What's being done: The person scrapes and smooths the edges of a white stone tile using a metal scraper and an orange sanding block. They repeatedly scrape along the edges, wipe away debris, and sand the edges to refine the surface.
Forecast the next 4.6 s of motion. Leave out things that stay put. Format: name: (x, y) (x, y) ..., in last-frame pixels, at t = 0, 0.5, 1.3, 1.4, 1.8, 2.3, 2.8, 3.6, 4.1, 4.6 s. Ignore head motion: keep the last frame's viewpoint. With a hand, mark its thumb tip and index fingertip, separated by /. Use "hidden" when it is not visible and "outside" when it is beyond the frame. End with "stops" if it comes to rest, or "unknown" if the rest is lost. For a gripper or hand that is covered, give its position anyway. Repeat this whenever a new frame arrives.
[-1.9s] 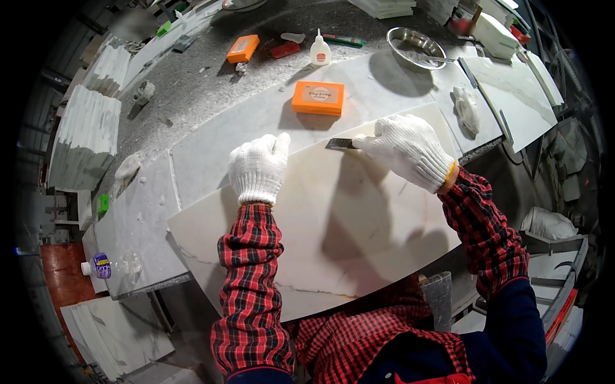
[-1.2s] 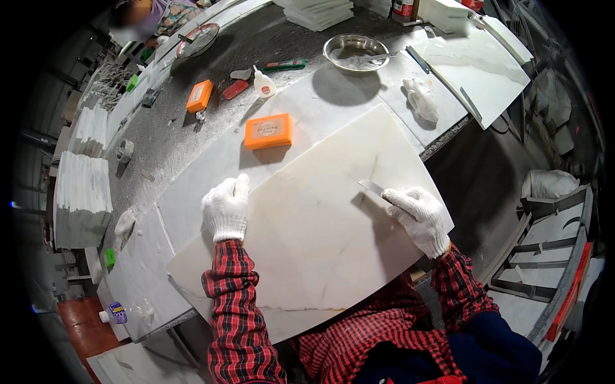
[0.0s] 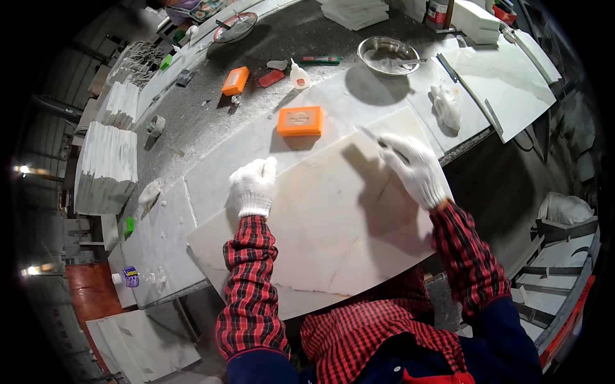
flat metal scraper blade: (372, 136) (344, 96) (351, 92) (350, 93) (348, 94) (345, 95) stops
small white glue bottle: (299, 77) (299, 77) (299, 77) (299, 77) (299, 77) (299, 77) (299, 77) (299, 77) (284, 79) (275, 188)
left hand: (272, 159)/(267, 172) (276, 157)/(274, 166) (261, 131)/(257, 130) (278, 137)/(273, 134) (312, 173)/(305, 163) (335, 175)/(325, 160) (291, 86)/(283, 83) (296, 90)/(279, 74) (289, 90)/(284, 82) (279, 199)/(277, 185)
right hand: (386, 154)/(384, 140) (350, 106)/(351, 98) (363, 99)/(357, 90) (371, 100)/(366, 91) (361, 102)/(357, 92) (362, 104)/(360, 93) (353, 105)/(354, 96) (357, 111)/(358, 101) (351, 110)/(354, 103) (351, 108)/(354, 103)

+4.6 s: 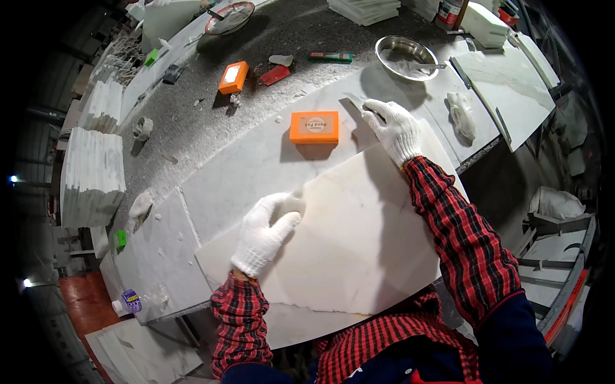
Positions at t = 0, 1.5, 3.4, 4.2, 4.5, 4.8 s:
small white glue bottle: (291, 204) (311, 193) (257, 96) stops
left hand: (294, 214)/(290, 198) (313, 205)/(300, 199) (254, 141)/(240, 125) (277, 195)/(265, 186) stops
right hand: (366, 113)/(368, 107) (367, 114)/(369, 107) (361, 119)/(365, 111) (372, 106)/(374, 94) (374, 105)/(375, 93) (378, 109)/(378, 96)

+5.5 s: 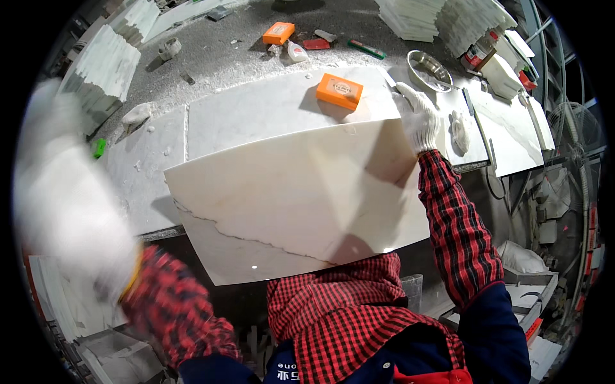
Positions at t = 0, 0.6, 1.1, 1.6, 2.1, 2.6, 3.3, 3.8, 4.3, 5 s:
flat metal scraper blade: (389, 81) (390, 83) (390, 83) (389, 78) (420, 94) (391, 141) (381, 142) (360, 139) (354, 138) (351, 133)
left hand: (76, 140)/(73, 108) (99, 160)/(94, 141) (113, 161)/(107, 142) (93, 153)/(91, 131) (267, 144)/(262, 120) (356, 150)/(331, 96) (359, 142)/(339, 101) (288, 115)/(278, 112) (292, 122)/(278, 135) (293, 123)/(279, 130)
right hand: (394, 97)/(399, 88) (393, 96)/(397, 86) (389, 96)/(395, 88) (393, 94)/(398, 87) (425, 109)/(427, 100) (402, 157)/(405, 147) (393, 156)/(396, 151) (364, 160)/(370, 143) (360, 154)/(359, 134) (356, 153)/(360, 145)

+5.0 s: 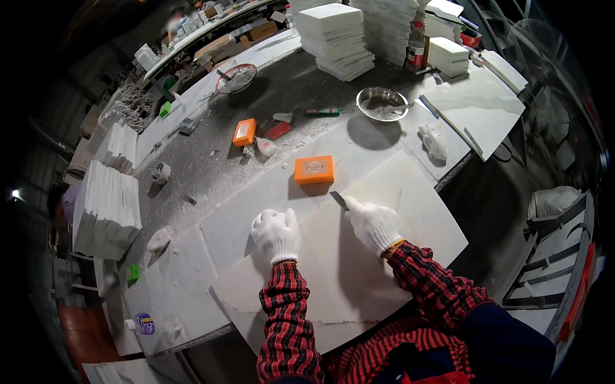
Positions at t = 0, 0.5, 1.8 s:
flat metal scraper blade: (339, 200) (333, 202) (306, 212)
right hand: (351, 214)/(351, 206) (345, 217)/(346, 211) (315, 226)/(309, 210)

